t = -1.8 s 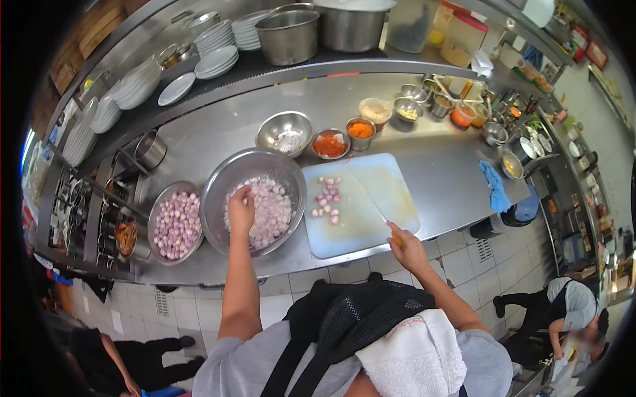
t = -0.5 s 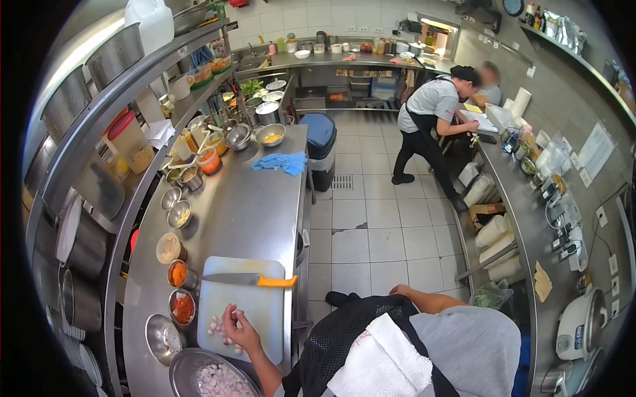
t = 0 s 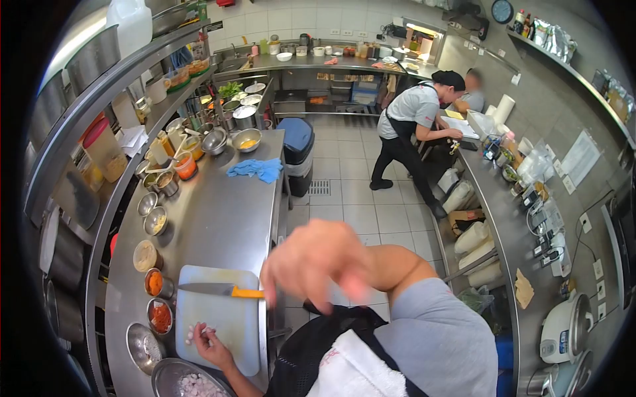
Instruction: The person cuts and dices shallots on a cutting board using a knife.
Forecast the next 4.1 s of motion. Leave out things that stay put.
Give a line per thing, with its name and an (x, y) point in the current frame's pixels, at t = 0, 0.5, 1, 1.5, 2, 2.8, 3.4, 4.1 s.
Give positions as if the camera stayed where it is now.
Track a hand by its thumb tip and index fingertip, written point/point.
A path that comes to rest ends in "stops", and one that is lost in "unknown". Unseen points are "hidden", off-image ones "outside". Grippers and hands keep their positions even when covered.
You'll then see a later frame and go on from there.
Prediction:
chef's knife with orange handle: (224, 290) (224, 290) (224, 290) (224, 290) (224, 290) (235, 287) (249, 291) (251, 299)
peeled pale pink shallot: hidden hidden hidden hidden hidden hidden (192, 318) (223, 315)
left hand: (210, 328)/(200, 320) (201, 341)/(192, 336) (200, 338)/(190, 333) (196, 330)/(187, 328) (197, 345)/(187, 344) (196, 335)/(183, 333) (198, 321)/(186, 315) (225, 318)/(217, 314)
right hand: (362, 302)/(325, 301) (462, 213)/(403, 317) (376, 148)/(336, 226) (326, 134)/(280, 180) (197, 181)/(177, 197) (269, 297)/(253, 289) (270, 295)/(270, 292) (275, 298)/(274, 293)

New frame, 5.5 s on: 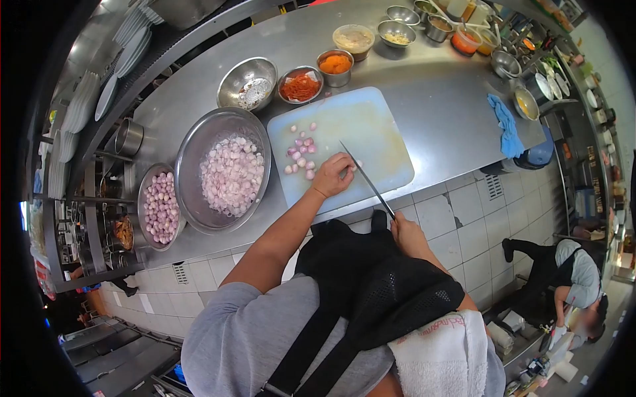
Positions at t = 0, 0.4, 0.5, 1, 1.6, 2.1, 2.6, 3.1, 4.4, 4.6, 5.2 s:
right hand: (393, 222)/(398, 220) (396, 221)/(401, 219) (397, 222)/(402, 220) (398, 214)/(404, 213) (396, 217)/(402, 215) (394, 215)/(400, 213) (392, 211)/(398, 208) (392, 208)/(396, 206) (391, 204)/(397, 203) (390, 204)/(395, 204) (391, 208)/(397, 208)

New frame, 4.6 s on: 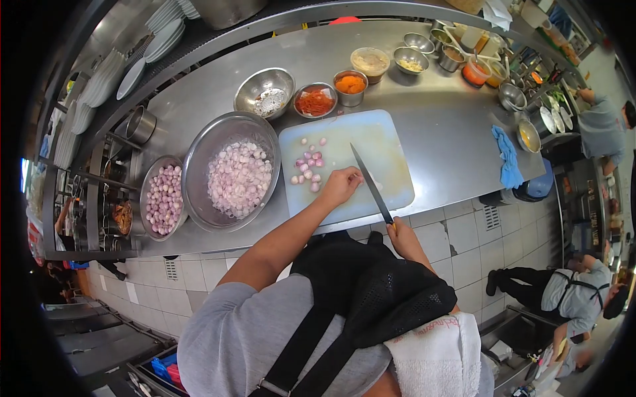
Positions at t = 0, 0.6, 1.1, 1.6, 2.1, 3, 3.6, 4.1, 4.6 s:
right hand: (388, 223)/(393, 224) (390, 226)/(395, 227) (391, 227)/(397, 226) (388, 223)/(395, 222) (387, 222)/(393, 221) (387, 224)/(393, 221) (398, 234)/(404, 231) stops

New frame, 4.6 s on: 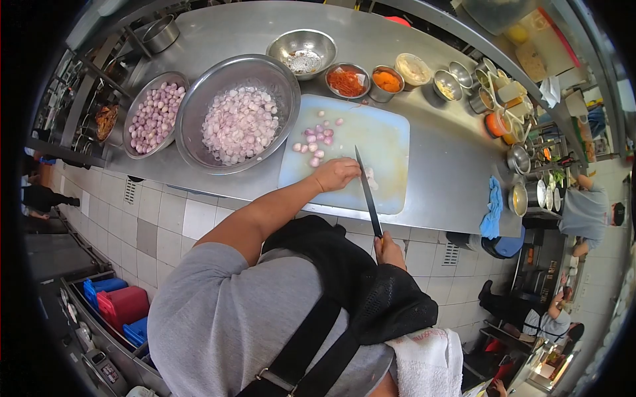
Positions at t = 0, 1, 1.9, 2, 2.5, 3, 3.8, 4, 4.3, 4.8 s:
chef's knife with orange handle: (371, 202) (396, 201) (378, 209) (364, 205) (323, 177) (304, 158) (378, 212) (381, 223) (381, 220) (382, 208)
peeled pale pink shallot: (363, 174) (386, 182) (349, 129) (343, 122) (314, 85) hidden hidden hidden hidden hidden
peeled pink shallot: hidden hidden hidden hidden hidden hidden hidden (352, 125) (372, 166) (369, 177)
left hand: (356, 174)/(358, 173) (393, 203)/(403, 187) (375, 174)/(374, 156) (374, 172)/(374, 154) (326, 115)/(335, 93) (179, 60)/(180, 49) (340, 123)/(340, 118) (352, 127)/(356, 118) (370, 169)/(376, 164) (362, 177)/(371, 171)
right hand: (376, 236)/(381, 238) (399, 233)/(408, 221) (381, 229)/(372, 232) (366, 225)/(357, 226) (329, 200)/(325, 196) (326, 202)/(323, 202) (379, 243)/(383, 239) (383, 253)/(387, 246) (383, 253)/(384, 246) (382, 244)/(386, 239)

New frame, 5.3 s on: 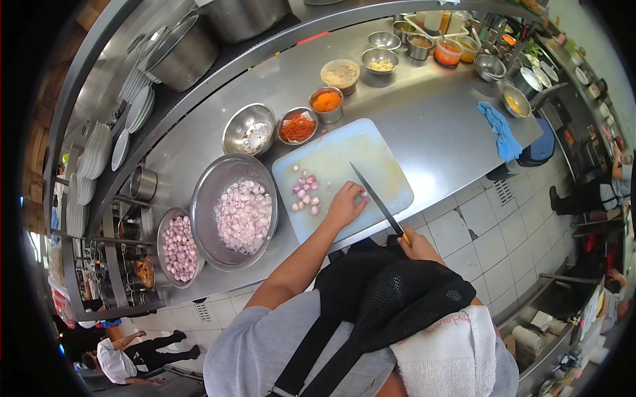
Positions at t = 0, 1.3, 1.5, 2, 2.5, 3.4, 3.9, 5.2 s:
right hand: (400, 236)/(402, 229) (403, 246)/(409, 243) (405, 245)/(411, 242) (406, 239)/(411, 235) (411, 243)/(416, 239) (406, 233)/(411, 230) (405, 230)/(409, 225) (401, 229)/(407, 225)

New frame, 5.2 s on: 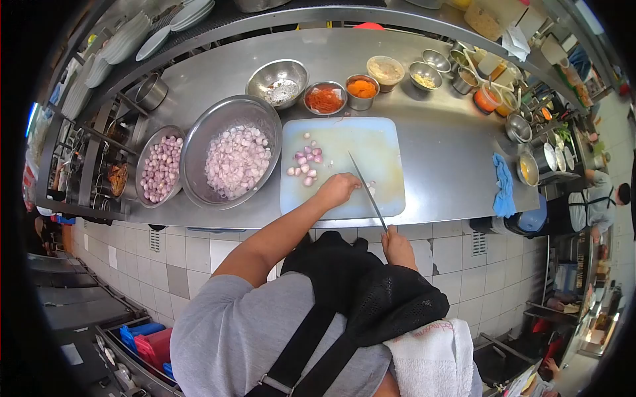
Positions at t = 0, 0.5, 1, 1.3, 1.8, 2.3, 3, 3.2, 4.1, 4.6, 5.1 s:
chef's knife with orange handle: (374, 202) (373, 204) (372, 203) (371, 202) (369, 200) (369, 200) (370, 204) (374, 208) (394, 211) (372, 205) (370, 207)
left hand: (356, 183)/(359, 182) (354, 184)/(357, 183) (355, 184)/(357, 182) (354, 183)/(357, 182) (353, 184)/(356, 182) (353, 185)/(356, 182) (353, 184)/(356, 182) (352, 184)/(356, 181) (351, 184)/(354, 181) (317, 159)/(319, 153) (349, 180)/(350, 174)
right hand: (384, 233)/(389, 231) (385, 235)/(391, 233) (383, 233)/(388, 231) (383, 232)/(388, 231) (381, 230)/(387, 230) (380, 229)/(385, 229) (382, 235)/(387, 234) (385, 239)/(391, 237) (403, 229)/(402, 237) (384, 231)/(383, 239) (378, 236)/(384, 241)

